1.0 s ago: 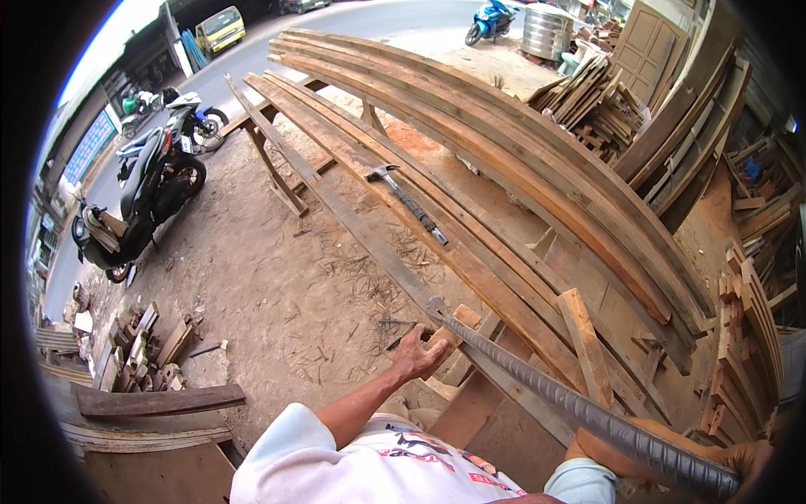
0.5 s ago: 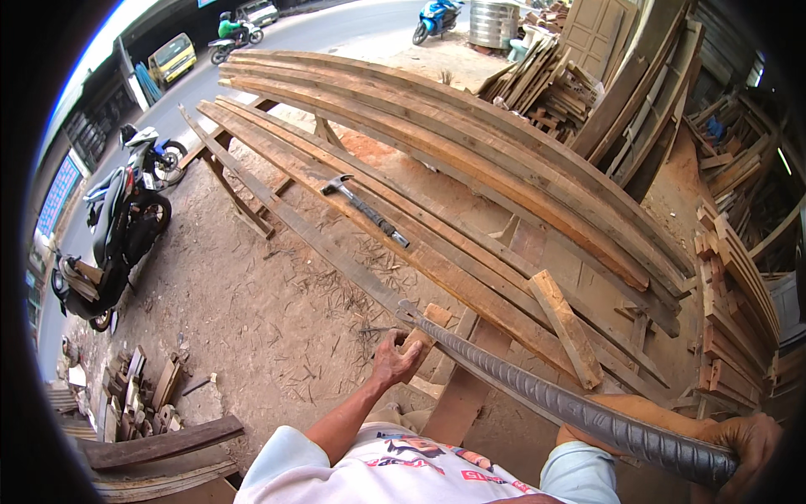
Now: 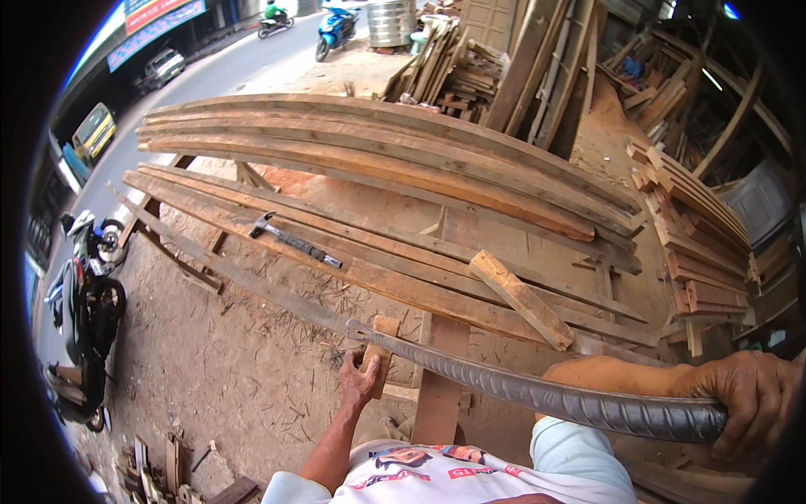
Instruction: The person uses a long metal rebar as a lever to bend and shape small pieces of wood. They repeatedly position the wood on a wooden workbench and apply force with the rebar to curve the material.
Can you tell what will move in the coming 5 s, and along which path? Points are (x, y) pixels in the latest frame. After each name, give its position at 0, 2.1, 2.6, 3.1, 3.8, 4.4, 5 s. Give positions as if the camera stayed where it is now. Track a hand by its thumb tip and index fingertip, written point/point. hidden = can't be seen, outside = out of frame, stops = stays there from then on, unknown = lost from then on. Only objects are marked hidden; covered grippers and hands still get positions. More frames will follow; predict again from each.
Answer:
long ribbed rebar crowbar: hidden hidden hidden (524, 340) (535, 354) (524, 367) (494, 381)
left hand: (377, 357)/(363, 352) (376, 349)/(362, 348) (377, 350)/(364, 347) (392, 365)/(365, 348) (391, 364)/(366, 347) (389, 367)/(360, 346) (387, 364)/(358, 318)

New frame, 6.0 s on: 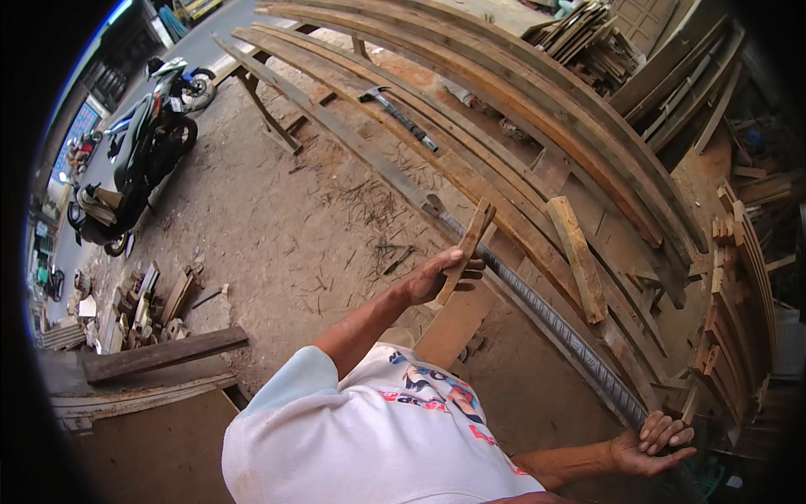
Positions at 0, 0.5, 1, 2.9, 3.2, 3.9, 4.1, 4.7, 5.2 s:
long ribbed rebar crowbar: (560, 328) (551, 265) (480, 247) hidden (378, 64) (400, 128) (390, 124) (399, 164) (395, 211)
small wooden block: (466, 249) (422, 248) (363, 211) (331, 117) (330, 119) (323, 119) (323, 118) (333, 119) (323, 112)
left hand: (457, 250)/(480, 256) (415, 253)/(433, 259) (364, 221)/(373, 222) (331, 128)/(322, 127) (329, 133)/(318, 131) (322, 135)/(310, 119) (322, 135)/(309, 111) (324, 137)/(322, 115) (315, 132)/(324, 99)

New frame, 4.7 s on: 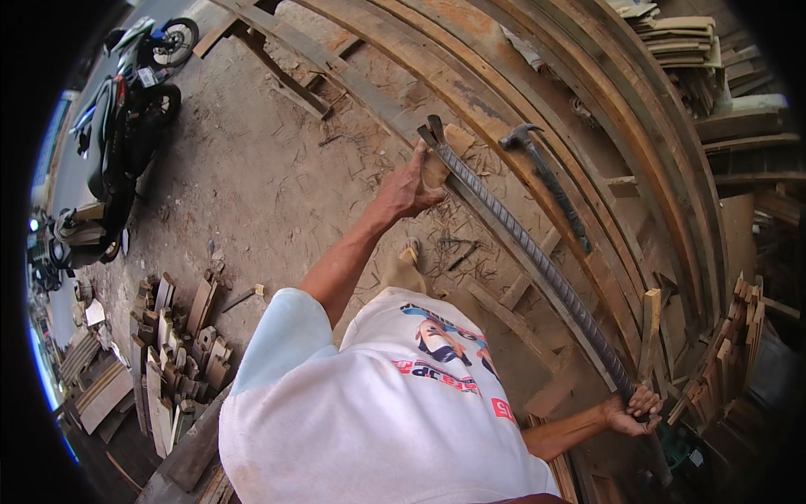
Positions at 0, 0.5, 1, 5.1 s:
long ribbed rebar crowbar: (548, 268) (506, 272) (537, 315) (493, 147)
small wooden block: (442, 159) (428, 149) (446, 131) (349, 97)
left hand: (435, 193)/(418, 144) (419, 183)/(427, 123) (455, 152)/(430, 140) (349, 122)/(329, 105)
right hand: (662, 417)/(650, 411) (578, 383)/(569, 383) (620, 435)/(608, 426) (777, 354)/(746, 344)

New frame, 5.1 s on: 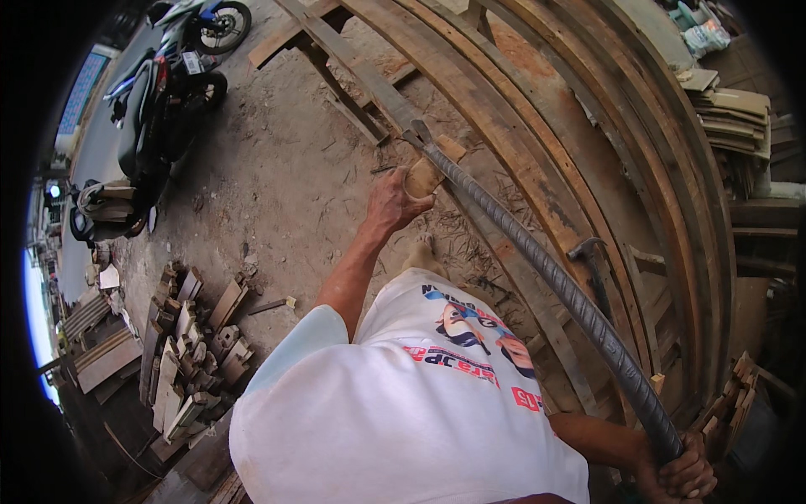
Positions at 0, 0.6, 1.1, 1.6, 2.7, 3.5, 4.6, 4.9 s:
long ribbed rebar crowbar: (573, 296) (595, 325) (575, 330) (549, 303) (503, 302) (482, 291) (486, 278) (480, 279)
left hand: (429, 200)/(408, 172) (424, 204)/(406, 180) (428, 199)/(410, 176) (424, 205)/(410, 176) (419, 202)/(409, 172) (415, 203)/(406, 168) (413, 202)/(410, 165) (414, 186)/(413, 153)
right hand: (695, 500)/(683, 487) (701, 467)/(689, 462) (665, 479)/outside (637, 453)/(658, 451) (564, 411)/(573, 405) (531, 393)/(544, 384) (519, 366)/(527, 361) (492, 368)/(497, 364)

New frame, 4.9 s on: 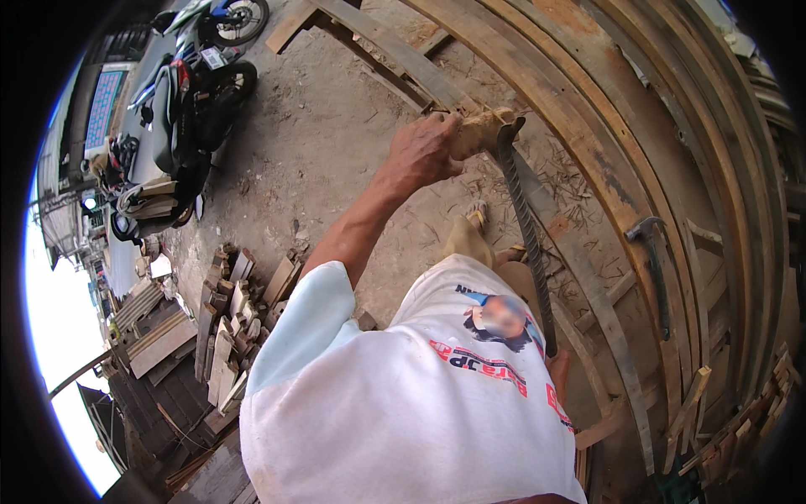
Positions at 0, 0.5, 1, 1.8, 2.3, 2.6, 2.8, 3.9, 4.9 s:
long ribbed rebar crowbar: (534, 252) (520, 262) (516, 237) (440, 112) (396, 13) outside outside (408, 43) (425, 62)
small wooden block: (476, 134) (500, 86) (447, 173) (411, 64) outside outside outside (385, 11) (399, 22)
left hand: (457, 158)/(452, 122) (479, 124)/(467, 84) (443, 202)/(438, 172) (393, 74)/(427, 74) outside/(398, 2) outside outside (368, 7)/(398, 22) (389, 26)/(404, 39)
right hand: (543, 349)/(548, 344) (531, 353)/(533, 354) (523, 327)/(529, 330) (481, 194)/(496, 165) (468, 43)/outside outside outside (473, 103)/(496, 88) (460, 115)/(494, 114)

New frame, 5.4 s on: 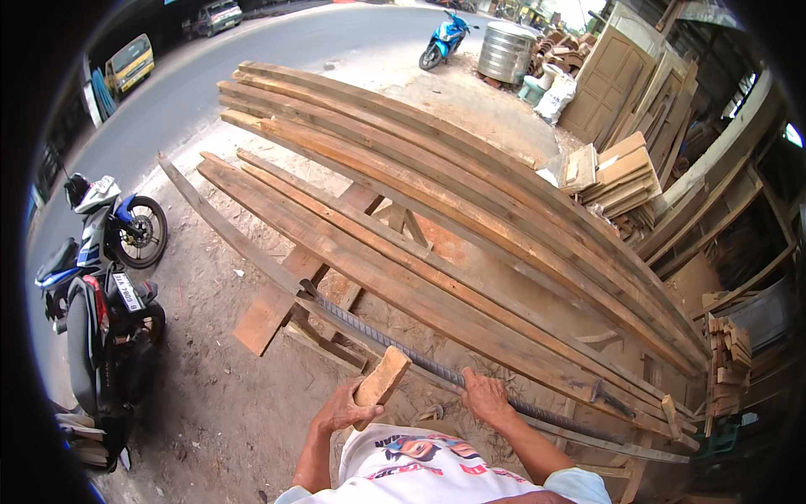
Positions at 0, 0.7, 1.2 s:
long ribbed rebar crowbar: (441, 372) (432, 351) (438, 355)
small wooden block: (379, 383) (340, 322) (337, 320)
left hand: (383, 406)/(374, 379) (345, 348)/(325, 332) (338, 344)/(322, 330)
right hand: (458, 387)/(470, 377) (485, 394)/(502, 372) (491, 395)/(501, 375)

